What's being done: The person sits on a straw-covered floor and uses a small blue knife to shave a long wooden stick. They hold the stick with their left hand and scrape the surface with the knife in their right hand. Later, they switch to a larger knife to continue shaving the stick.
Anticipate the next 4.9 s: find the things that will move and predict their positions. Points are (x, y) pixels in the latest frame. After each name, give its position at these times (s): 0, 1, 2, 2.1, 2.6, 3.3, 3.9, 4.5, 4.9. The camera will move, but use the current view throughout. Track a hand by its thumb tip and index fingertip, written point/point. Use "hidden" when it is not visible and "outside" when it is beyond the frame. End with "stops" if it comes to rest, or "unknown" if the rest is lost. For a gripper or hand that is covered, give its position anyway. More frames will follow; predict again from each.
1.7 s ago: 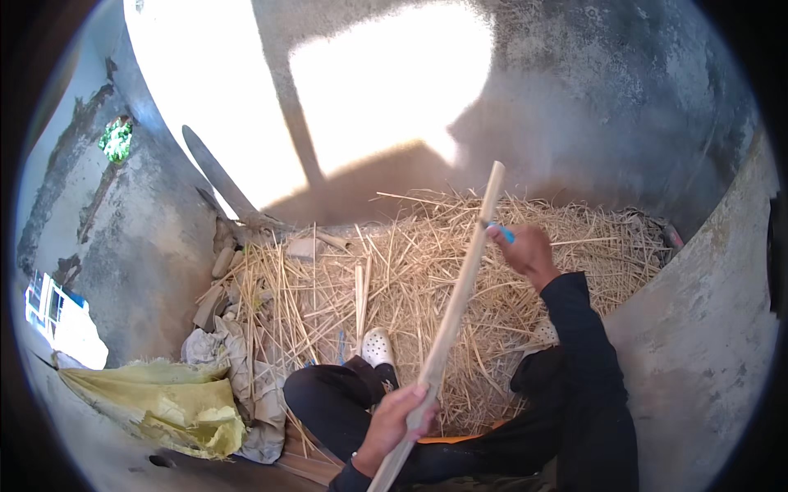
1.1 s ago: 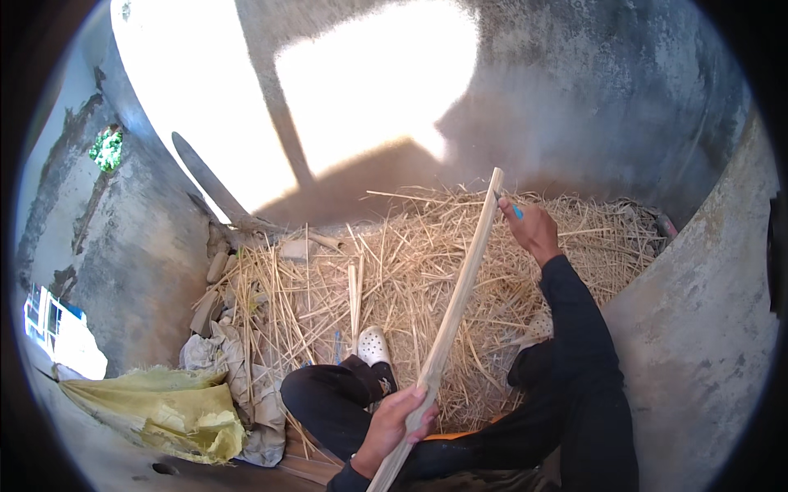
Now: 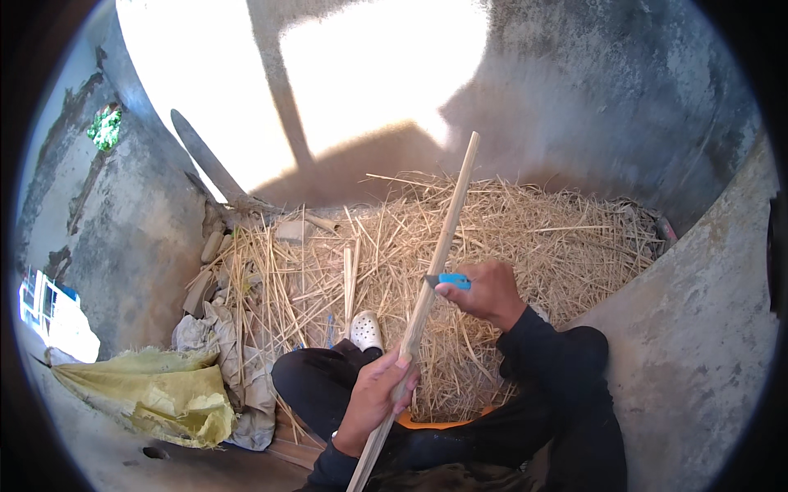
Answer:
long wooden stick: (419, 317) (445, 326) (420, 322) (426, 319) (437, 323) (409, 296) (424, 308) (441, 316) (423, 310)
small blue utility knife: (454, 280) (503, 224) (458, 269) (470, 250) (494, 218) (459, 283) (472, 245) (498, 217) (463, 260)
left hand: (403, 353)/(421, 340) (425, 373)/(435, 355) (412, 374)/(409, 346) (417, 374)/(415, 345) (422, 391)/(418, 360) (392, 322)/(416, 323) (427, 349)/(434, 352) (432, 362)/(437, 366) (418, 359)/(426, 361)
right hand: (436, 290)/(467, 292) (438, 278)/(468, 276) (438, 282)/(470, 280) (455, 255)/(480, 260) (480, 212)/(507, 230) (446, 289)/(476, 290) (460, 247)/(487, 257) (482, 217)/(502, 243) (446, 267)/(475, 271)

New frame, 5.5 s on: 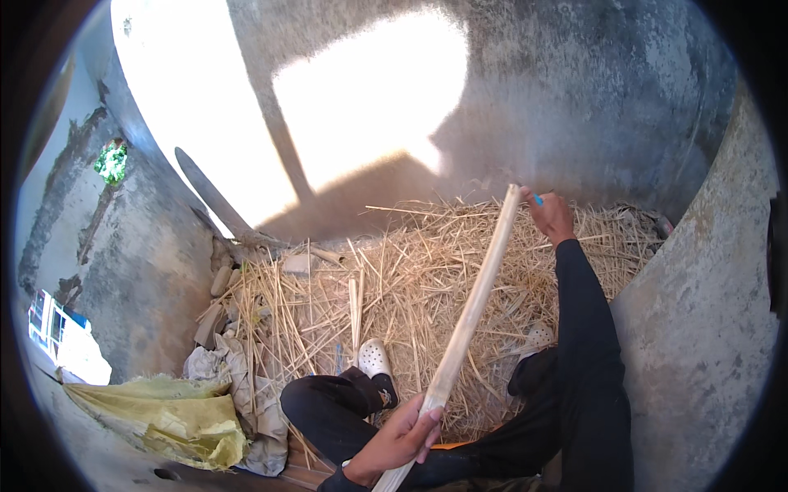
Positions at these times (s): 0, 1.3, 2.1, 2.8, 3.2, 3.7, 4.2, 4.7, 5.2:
long wooden stick: (457, 348) (416, 327) (436, 337) (418, 331) (419, 335) (472, 350) (405, 321) (418, 326) (419, 329)
small blue utility knife: (537, 199) (444, 324) (487, 245) (448, 305) (462, 277) (552, 199) (452, 319) (452, 309) (457, 300)
left hand: (440, 411)/(446, 412) (413, 371)/(423, 378) (417, 384)/(434, 394) (399, 375)/(414, 388) (397, 384)/(413, 399) (429, 419)/(442, 435) (392, 356)/(410, 367) (412, 367)/(422, 380) (415, 376)/(422, 385)
right hand: (523, 192)/(541, 217) (431, 327)/(460, 317) (464, 267)/(488, 274) (431, 321)/(466, 311) (448, 287)/(477, 287) (542, 187)/(550, 216) (436, 335)/(469, 321) (436, 322)/(470, 313) (439, 315)/(472, 303)

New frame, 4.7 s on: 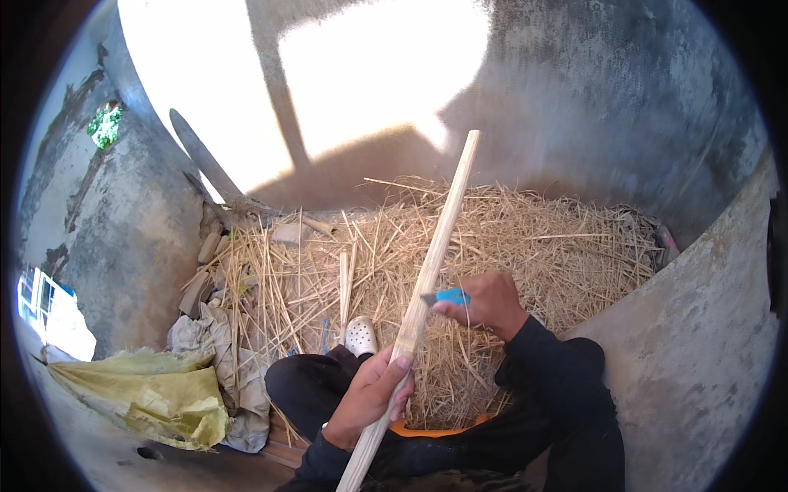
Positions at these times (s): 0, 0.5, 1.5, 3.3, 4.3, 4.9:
long wooden stick: (416, 314) (418, 317) (430, 323) (416, 320) (413, 328) (419, 326)
small blue utility knife: (452, 296) (457, 287) (488, 241) (451, 298) (447, 302) (467, 270)
left hand: (408, 358)/(417, 371) (411, 368)/(416, 377) (417, 386)/(421, 393) (421, 359)/(423, 354) (418, 375)/(420, 371) (420, 376)/(423, 368)
right hand: (434, 309)/(469, 301) (438, 302)/(473, 292) (469, 243)/(495, 254) (435, 302)/(465, 300) (437, 306)/(468, 303) (449, 279)/(480, 282)

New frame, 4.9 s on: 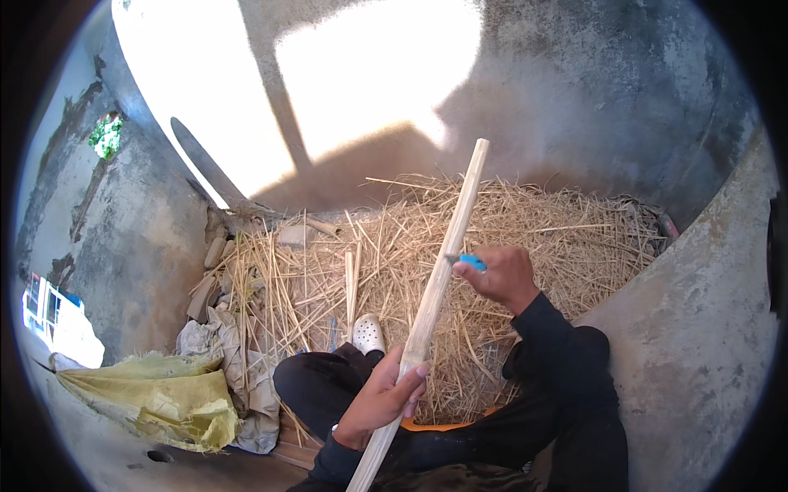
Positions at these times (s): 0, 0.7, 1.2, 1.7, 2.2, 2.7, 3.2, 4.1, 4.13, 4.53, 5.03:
long wooden stick: (426, 317) (426, 320) (428, 320) (476, 325) (431, 297) (430, 305) (446, 312) (458, 302) (458, 301) (475, 308) (427, 299)
small blue utility knife: (472, 262) (468, 272) (471, 263) (572, 177) (467, 279) (474, 258) (503, 230) (530, 168) (531, 167) (561, 175) (464, 291)
left hand: (427, 366)/(431, 359) (425, 374)/(428, 367) (430, 384)/(432, 375) (462, 384)/(460, 381) (433, 351)/(432, 334) (435, 362)/(430, 339) (437, 378)/(437, 357) (447, 382)/(444, 362) (447, 381)/(445, 361) (447, 408)/(445, 391) (426, 358)/(426, 340)
right hand: (454, 270)/(485, 273) (449, 287)/(480, 286) (465, 256)/(491, 262) (559, 161)/(564, 191) (452, 288)/(481, 285) (457, 266)/(488, 265) (478, 242)/(507, 253) (517, 164)/(537, 180) (518, 162)/(538, 179) (554, 157)/(556, 187) (445, 304)/(481, 295)

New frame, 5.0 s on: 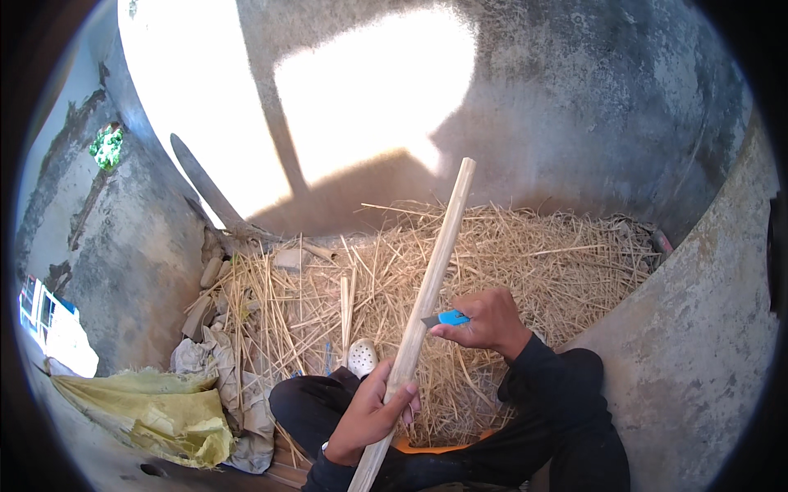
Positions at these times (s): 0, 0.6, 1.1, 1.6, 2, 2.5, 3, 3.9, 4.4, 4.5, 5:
long wooden stick: (416, 327) (413, 335) (426, 307) (426, 306) (419, 314) (416, 331) (421, 325) (417, 327) (426, 328) (422, 323) (438, 328)
small blue utility knife: (452, 319) (457, 294) (454, 299) (449, 301) (445, 302) (437, 326) (449, 310) (449, 296) (470, 276) (450, 309) (496, 246)
left hand: (416, 384)/(416, 366) (416, 370)/(419, 372) (429, 343)/(431, 351) (429, 338)/(429, 346) (422, 343)/(423, 355) (419, 361)/(423, 363) (434, 336)/(434, 331) (429, 341)/(430, 341) (436, 347)/(434, 350) (432, 345)/(429, 347) (439, 360)/(437, 362)
right hand: (433, 332)/(469, 322) (440, 300)/(468, 302) (437, 308)/(469, 304) (432, 313)/(464, 304) (429, 312)/(461, 304) (421, 340)/(455, 330) (431, 319)/(464, 313) (430, 305)/(463, 304) (453, 281)/(483, 285) (436, 306)/(469, 306) (480, 248)/(508, 258)

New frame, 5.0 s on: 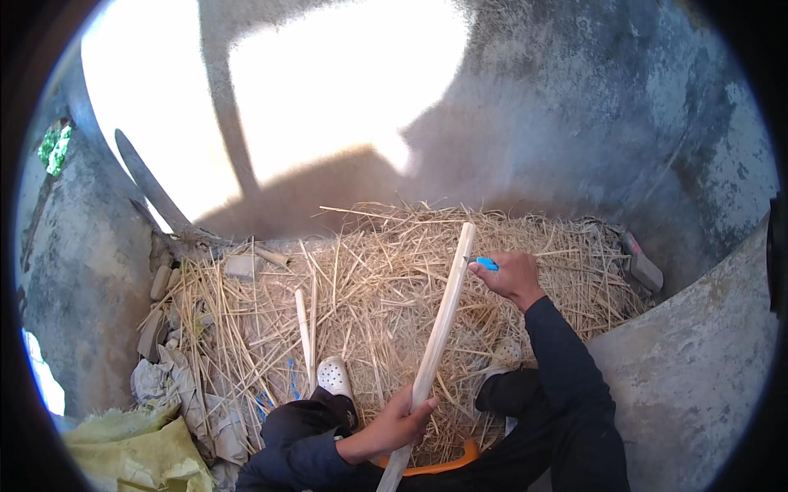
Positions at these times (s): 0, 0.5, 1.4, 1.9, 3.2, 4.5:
long wooden stick: (430, 362) (419, 351) (466, 377) (434, 360) (409, 360) (404, 362)
small blue utility knife: (486, 263) (457, 303) (557, 242) (490, 274) (433, 341) (453, 294)
left hand: (435, 398)/(431, 398) (427, 398)/(426, 393) (442, 429)/(440, 419) (446, 396)/(440, 398) (412, 391)/(412, 379) (411, 380)/(419, 368)
right hand: (470, 267)/(497, 275) (441, 310)/(474, 305) (545, 227)/(546, 258) (470, 259)/(475, 281) (419, 347)/(451, 336) (433, 304)/(462, 311)

